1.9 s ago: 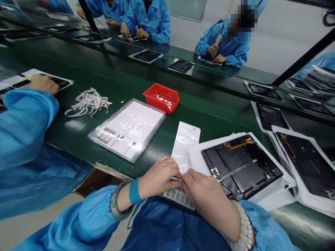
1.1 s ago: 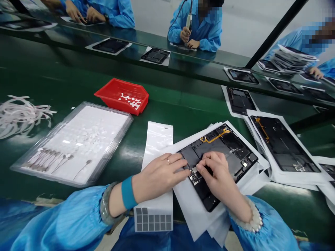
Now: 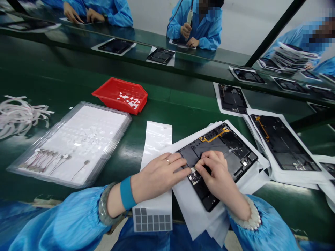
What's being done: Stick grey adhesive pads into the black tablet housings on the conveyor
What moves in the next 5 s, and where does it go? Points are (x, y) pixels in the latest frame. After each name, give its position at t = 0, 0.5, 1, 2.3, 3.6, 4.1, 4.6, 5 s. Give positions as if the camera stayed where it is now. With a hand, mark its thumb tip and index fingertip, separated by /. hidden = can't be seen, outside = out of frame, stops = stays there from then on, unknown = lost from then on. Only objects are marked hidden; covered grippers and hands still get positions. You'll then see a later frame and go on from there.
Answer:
white backing sheet with grey pads: (155, 174) (155, 174) (155, 174) (155, 174) (155, 174) (157, 177) (155, 176) (158, 167)
black tablet housing on white wrap: (233, 99) (233, 99) (233, 99) (233, 99) hidden hidden (221, 174) (223, 169)
left hand: (183, 173)/(190, 171) (185, 174)/(191, 173) (187, 171)/(192, 172) (190, 179)/(191, 167) (188, 178)/(192, 165) (149, 241)/(154, 205) (145, 226)/(146, 206) (154, 199)/(144, 199)
right hand: (197, 165)/(197, 171) (200, 163)/(200, 171) (209, 160)/(206, 163) (209, 160)/(207, 164) unknown

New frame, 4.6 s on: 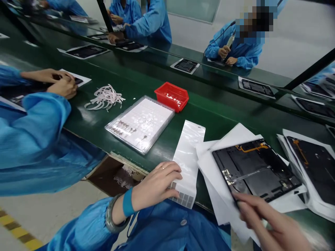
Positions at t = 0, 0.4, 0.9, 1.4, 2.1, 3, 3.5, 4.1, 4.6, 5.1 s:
grey adhesive pad: hidden hidden hidden (238, 166) (228, 169) stops
left hand: (179, 196)/(181, 181) (186, 179)/(179, 176) (183, 172)/(181, 174) (211, 165)/(210, 165) (221, 169)/(224, 171) (220, 168)/(224, 170) (220, 169)/(224, 169) (219, 173)/(226, 171) (225, 178)/(226, 171) (224, 178)/(228, 171)
right hand: (241, 210)/(233, 199) (187, 173)/(185, 174) (187, 172)/(185, 170) (244, 165)/(244, 172) (234, 167)/(233, 175) (233, 167)/(233, 175) (233, 168)/(232, 175) (253, 164)/(253, 170) (244, 163)/(243, 169) (244, 164)/(243, 169)

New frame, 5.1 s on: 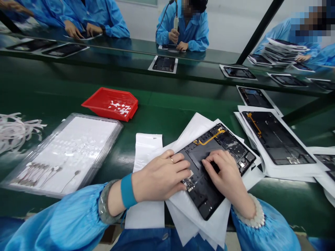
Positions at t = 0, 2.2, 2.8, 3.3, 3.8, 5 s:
white backing sheet with grey pads: (147, 180) (147, 157) (143, 164) (143, 164) (141, 165) (142, 170)
black tablet housing on white wrap: (255, 99) hidden (225, 163) (219, 163) stops
left hand: (186, 187)/(188, 178) (142, 163)/(151, 150) (140, 196)/(144, 175) (133, 187)/(132, 185) (135, 189)/(132, 190) (182, 175)/(186, 174)

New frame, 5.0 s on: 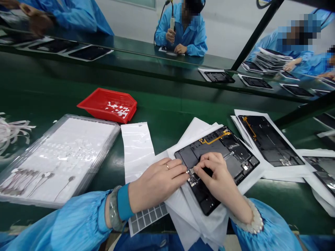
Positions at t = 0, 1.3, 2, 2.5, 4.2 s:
left hand: (184, 178)/(188, 178) (184, 177)/(192, 172) (190, 183)/(191, 173) (193, 183)/(193, 172) (27, 185)/(37, 191)
right hand: (195, 167)/(196, 174) (196, 166)/(198, 174) (209, 158)/(209, 165) (209, 158)/(208, 166) unknown

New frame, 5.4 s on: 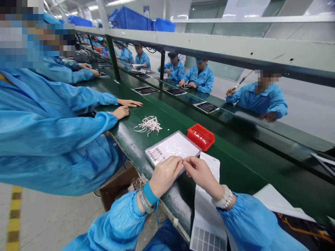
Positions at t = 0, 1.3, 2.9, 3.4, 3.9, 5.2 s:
black tablet housing on white wrap: (304, 234) (304, 234) outside hidden hidden (244, 146)
small coin motor with wires: (183, 162) outside hidden hidden hidden hidden
small coin motor with wires: hidden hidden hidden hidden (167, 159) (178, 162)
left hand: (180, 162)/(183, 163) outside outside (172, 155)/(170, 157) (169, 159)/(163, 164) (175, 163)/(179, 162)
right hand: (183, 163)/(183, 167) outside outside unknown

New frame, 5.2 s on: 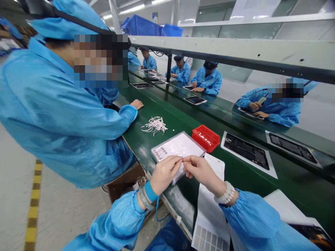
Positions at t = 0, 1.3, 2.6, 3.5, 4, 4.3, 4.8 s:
black tablet housing on white wrap: (306, 237) (306, 237) (306, 237) outside (325, 198) (301, 182) (272, 163)
grey adhesive pad: hidden outside outside (279, 219) hidden hidden hidden
small coin motor with wires: (182, 160) outside outside hidden hidden hidden hidden
small coin motor with wires: hidden hidden hidden hidden hidden (167, 159) (188, 163)
left hand: (180, 162)/(184, 161) outside outside outside (168, 157)/(168, 157) (168, 160)/(165, 164) (184, 163)/(184, 169)
right hand: (183, 165)/(181, 165) outside outside outside unknown

